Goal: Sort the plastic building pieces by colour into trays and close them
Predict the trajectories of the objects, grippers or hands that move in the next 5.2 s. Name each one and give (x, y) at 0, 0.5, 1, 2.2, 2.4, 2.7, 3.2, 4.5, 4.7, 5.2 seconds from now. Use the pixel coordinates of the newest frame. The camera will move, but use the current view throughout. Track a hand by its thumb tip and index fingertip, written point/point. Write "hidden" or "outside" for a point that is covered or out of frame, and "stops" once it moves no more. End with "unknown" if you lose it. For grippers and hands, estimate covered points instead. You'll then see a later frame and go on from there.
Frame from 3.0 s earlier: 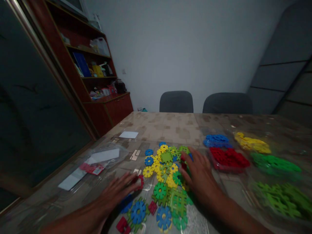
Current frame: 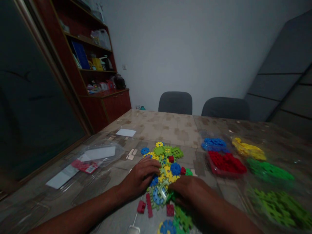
lime green lattice piece: hidden hidden hidden hidden hidden hidden hidden (142, 184) (143, 183) (160, 169)
green gear piece: (171, 196) (189, 172) (280, 166) hidden hidden hidden hidden hidden hidden hidden
small red square block: (170, 210) (170, 210) (170, 210) (170, 210) (184, 193) (200, 173) (220, 149) hidden hidden hidden
left hand: (155, 173)/(161, 176) (155, 173)/(161, 176) (154, 173)/(160, 176) (157, 179)/(166, 179) (158, 180)/(166, 179) (157, 180)/(166, 180) (158, 180)/(166, 180) (134, 193)/(150, 178) (137, 190)/(149, 180) (158, 176)/(162, 167)
right hand: (178, 198)/(174, 202) (193, 173)/(192, 178) (280, 155)/(280, 160) (178, 203)/(176, 207) (173, 223)/(169, 225) (171, 216)/(172, 219) (220, 153)/(216, 153) (194, 201)/(194, 197) (194, 202)/(193, 196) (192, 200)/(191, 195)

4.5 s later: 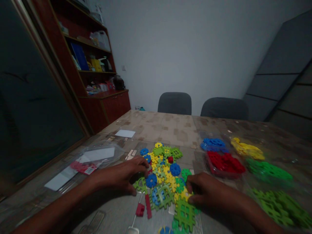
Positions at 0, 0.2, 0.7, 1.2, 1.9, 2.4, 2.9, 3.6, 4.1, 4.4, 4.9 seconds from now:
lime green lattice piece: (141, 185) (142, 183) (159, 170) (161, 174) (168, 189) (222, 148) (269, 174) (264, 188) (266, 187) stops
left hand: (133, 194)/(149, 179) (137, 191)/(148, 180) (157, 177)/(161, 167) (161, 181)/(165, 158) (168, 202)/(174, 174) (156, 174)/(164, 161) (157, 174)/(166, 166) (156, 174)/(165, 167) (156, 175)/(166, 169) (156, 174)/(166, 170) (156, 175)/(166, 171)
right hand: (193, 201)/(193, 197) (193, 203)/(192, 197) (191, 200)/(191, 195) (188, 191)/(187, 188) (169, 190)/(170, 187) (223, 147)/(216, 147) (264, 173)/(261, 173) (268, 184)/(263, 186) unknown

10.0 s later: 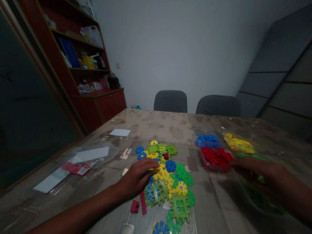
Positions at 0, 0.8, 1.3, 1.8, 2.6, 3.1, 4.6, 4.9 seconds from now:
lime green lattice piece: (272, 184) (272, 184) (272, 184) (264, 176) (260, 165) (257, 183) hidden hidden

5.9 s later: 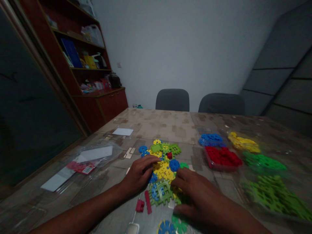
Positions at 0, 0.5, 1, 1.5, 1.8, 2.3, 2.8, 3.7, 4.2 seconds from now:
lime green square grid piece: (181, 198) (178, 191) (163, 198) (164, 192) (162, 197) (191, 175) (266, 188) (268, 193) (265, 193)
lime green square window piece: (163, 191) (163, 191) (155, 192) (159, 193) (160, 197) (189, 177) (264, 190) (267, 196) (264, 196)
right hand: (180, 213)/(175, 198) (183, 194)/(183, 203) (166, 218)/(155, 181) (166, 209)/(158, 181) (162, 218)/(157, 187) (195, 190)/(187, 167) (265, 186)/(256, 176) (290, 189)/(287, 196) (284, 184)/(275, 183)

